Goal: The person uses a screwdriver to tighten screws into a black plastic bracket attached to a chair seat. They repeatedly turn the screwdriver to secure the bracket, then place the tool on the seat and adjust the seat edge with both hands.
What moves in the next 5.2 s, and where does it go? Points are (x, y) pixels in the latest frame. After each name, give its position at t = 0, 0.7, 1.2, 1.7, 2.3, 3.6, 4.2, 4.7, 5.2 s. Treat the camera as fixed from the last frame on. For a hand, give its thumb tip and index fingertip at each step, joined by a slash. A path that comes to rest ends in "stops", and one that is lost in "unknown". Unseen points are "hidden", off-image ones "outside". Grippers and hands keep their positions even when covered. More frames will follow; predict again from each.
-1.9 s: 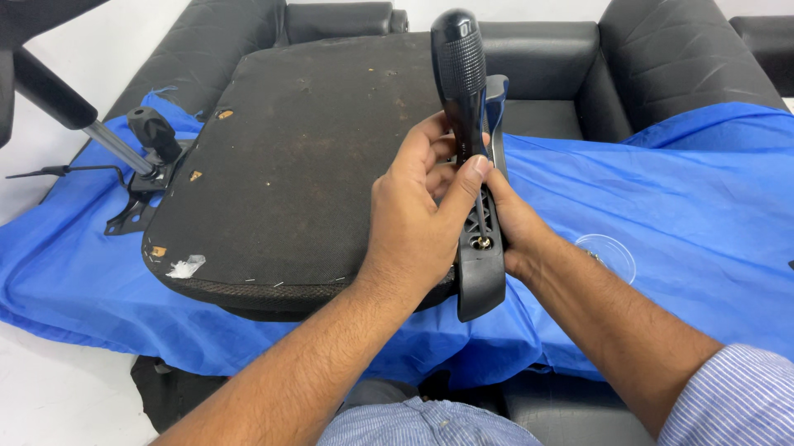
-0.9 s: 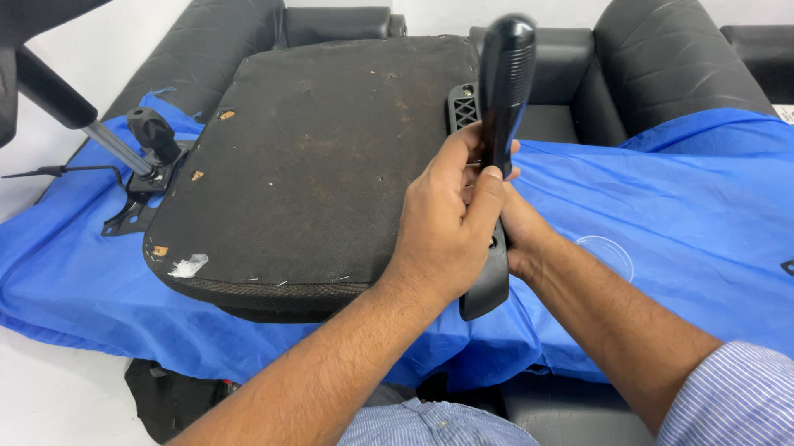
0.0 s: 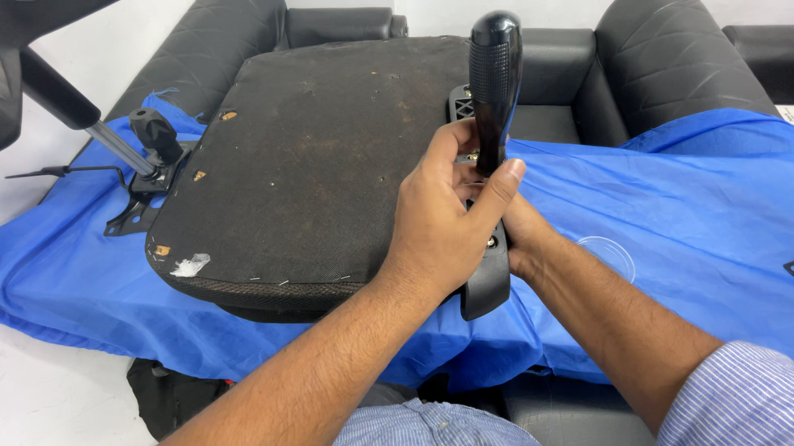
black-handled screwdriver: (493, 114) (486, 115) (485, 119) (499, 122) (484, 123) (482, 119) (495, 121) (469, 125) (473, 127)
left hand: (512, 168)/(489, 134) (507, 164)/(491, 133) (495, 168)/(482, 136) (505, 173)/(484, 134) (505, 172)/(476, 141) (497, 169)/(481, 133) (501, 176)/(486, 138) (485, 172)/(461, 138) (490, 173)/(470, 142)

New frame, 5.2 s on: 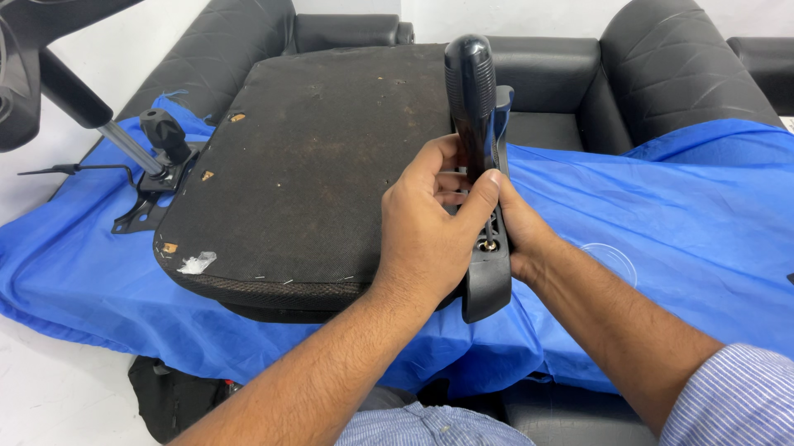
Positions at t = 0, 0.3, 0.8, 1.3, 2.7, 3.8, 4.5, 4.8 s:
black-handled screwdriver: (478, 129) (472, 127) (476, 128) (480, 136) (468, 115) (506, 134) (479, 120) (477, 114)
left hand: (494, 174)/(475, 144) (488, 174)/(474, 142) (488, 180)/(478, 143) (504, 179)/(487, 155) (476, 166)/(468, 136) (515, 179)/(490, 157) (479, 164)/(483, 145) (479, 161)/(481, 145)
right hand: (480, 166)/(448, 191) (479, 167)/(447, 190) (478, 163)/(446, 189) (474, 165)/(448, 193) (474, 172)/(455, 185) (463, 186)/(448, 200) (476, 183)/(457, 200) (474, 188)/(460, 200)

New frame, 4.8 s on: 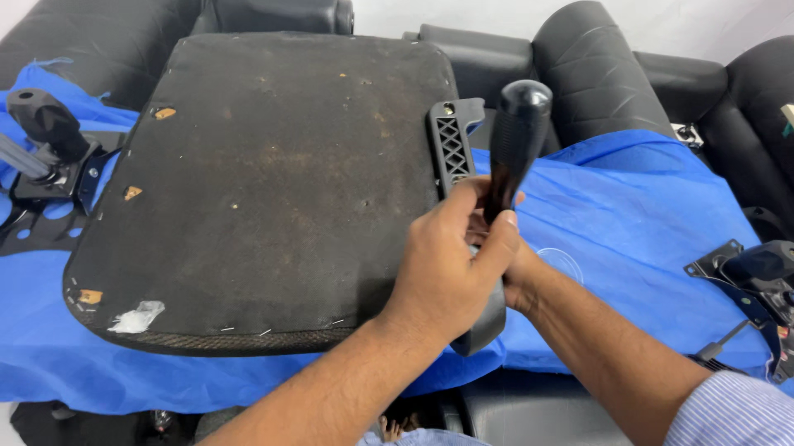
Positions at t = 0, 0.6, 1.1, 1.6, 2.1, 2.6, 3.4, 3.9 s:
black-handled screwdriver: (510, 166) (483, 171) (492, 175) (500, 181) (552, 181) (529, 178) (509, 183) (506, 184)
left hand: (515, 219)/(508, 196) (488, 209)/(496, 189) (516, 221)/(490, 193) (523, 233)/(510, 192) (555, 239)/(537, 185) (556, 229)/(520, 198) (532, 228)/(499, 188) (533, 226)/(505, 192)
right hand: (465, 216)/(447, 225) (466, 222)/(452, 230) (476, 198)/(444, 222) (487, 190)/(447, 216) (474, 202)/(455, 220) (471, 204)/(448, 222) (486, 199)/(451, 219) (488, 200)/(451, 218)

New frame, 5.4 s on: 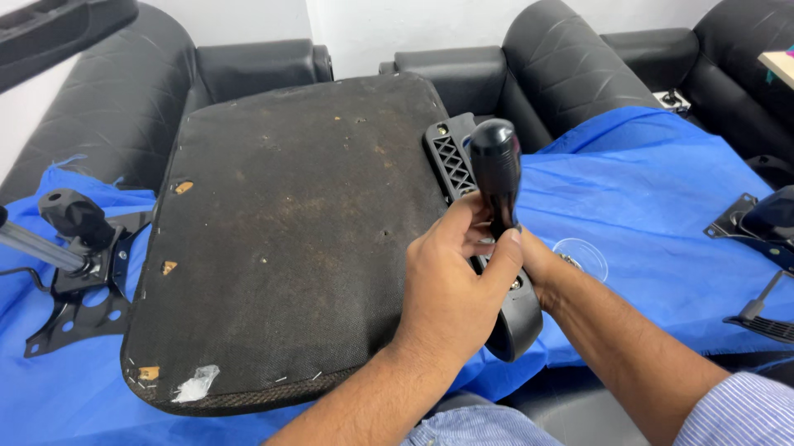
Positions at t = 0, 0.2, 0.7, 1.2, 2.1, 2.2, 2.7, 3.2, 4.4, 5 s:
black-handled screwdriver: (500, 193) (496, 199) (515, 184) (500, 198) (548, 190) (543, 191) (521, 189) (536, 184) (521, 178) (520, 178)
left hand: (517, 235)/(503, 206) (525, 233)/(504, 209) (536, 228)/(513, 196) (540, 234)/(510, 211) (558, 234)/(540, 191) (563, 228)/(541, 194) (553, 223)/(535, 197) (557, 225)/(534, 192) (540, 222)/(523, 189) (536, 224)/(512, 183)
right hand: (480, 220)/(464, 228) (478, 215)/(460, 221) (473, 210)/(455, 233) (487, 200)/(456, 227) (477, 210)/(462, 227) (475, 214)/(461, 229) (473, 218)/(462, 234) (479, 212)/(459, 226) (477, 208)/(459, 222) (479, 197)/(454, 216)

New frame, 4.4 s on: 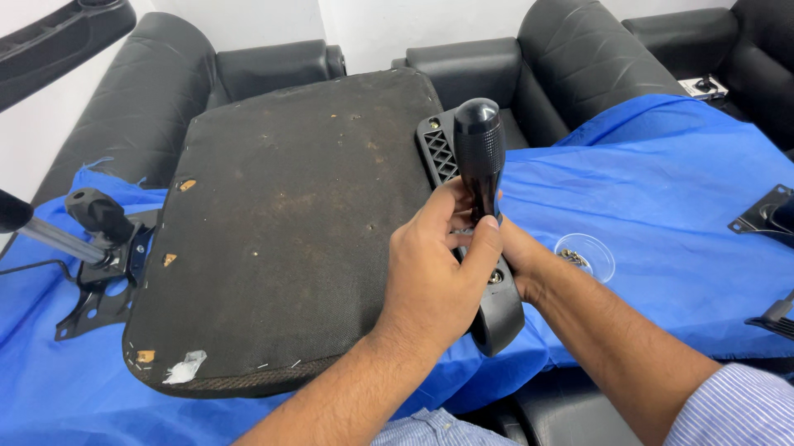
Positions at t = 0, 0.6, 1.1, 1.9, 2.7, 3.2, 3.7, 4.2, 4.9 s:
black-handled screwdriver: (481, 173) (481, 173) (497, 177) (494, 180) (485, 190) (476, 191) (485, 181) (481, 184) (481, 173)
left hand: (498, 218)/(487, 185) (495, 221)/(475, 179) (516, 218)/(487, 179) (512, 223)/(492, 187) (502, 233)/(490, 194) (504, 226)/(481, 198) (504, 227)/(477, 190) (505, 223)/(486, 195) (497, 219)/(481, 186)

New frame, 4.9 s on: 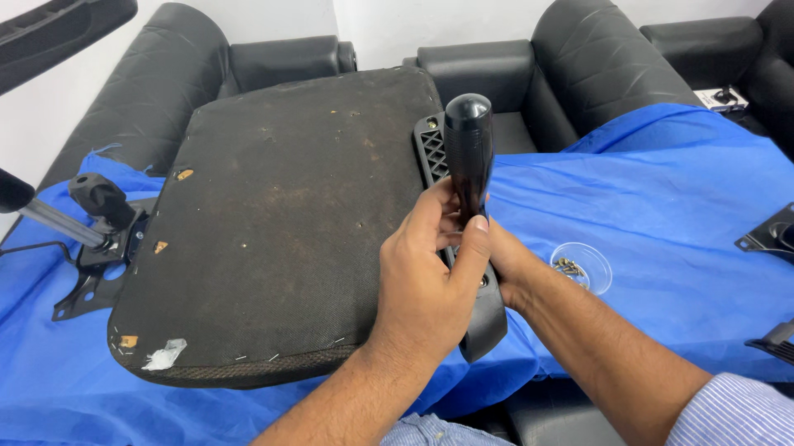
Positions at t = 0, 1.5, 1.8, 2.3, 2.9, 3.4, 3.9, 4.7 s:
black-handled screwdriver: (470, 173) (457, 179) (473, 193) (466, 186) (491, 193) (485, 193) (492, 189) (492, 194)
left hand: (483, 221)/(471, 186) (469, 230)/(462, 193) (484, 237)/(468, 197) (480, 232)/(468, 194) (514, 236)/(487, 201) (498, 238)/(487, 199) (513, 234)/(487, 204) (519, 237)/(493, 211)
right hand: (454, 208)/(436, 219) (457, 221)/(449, 229) (461, 222)/(461, 233) (463, 206)/(450, 218) (458, 206)/(440, 223) (465, 201)/(443, 225) (457, 208)/(438, 226) (454, 220)/(439, 234)

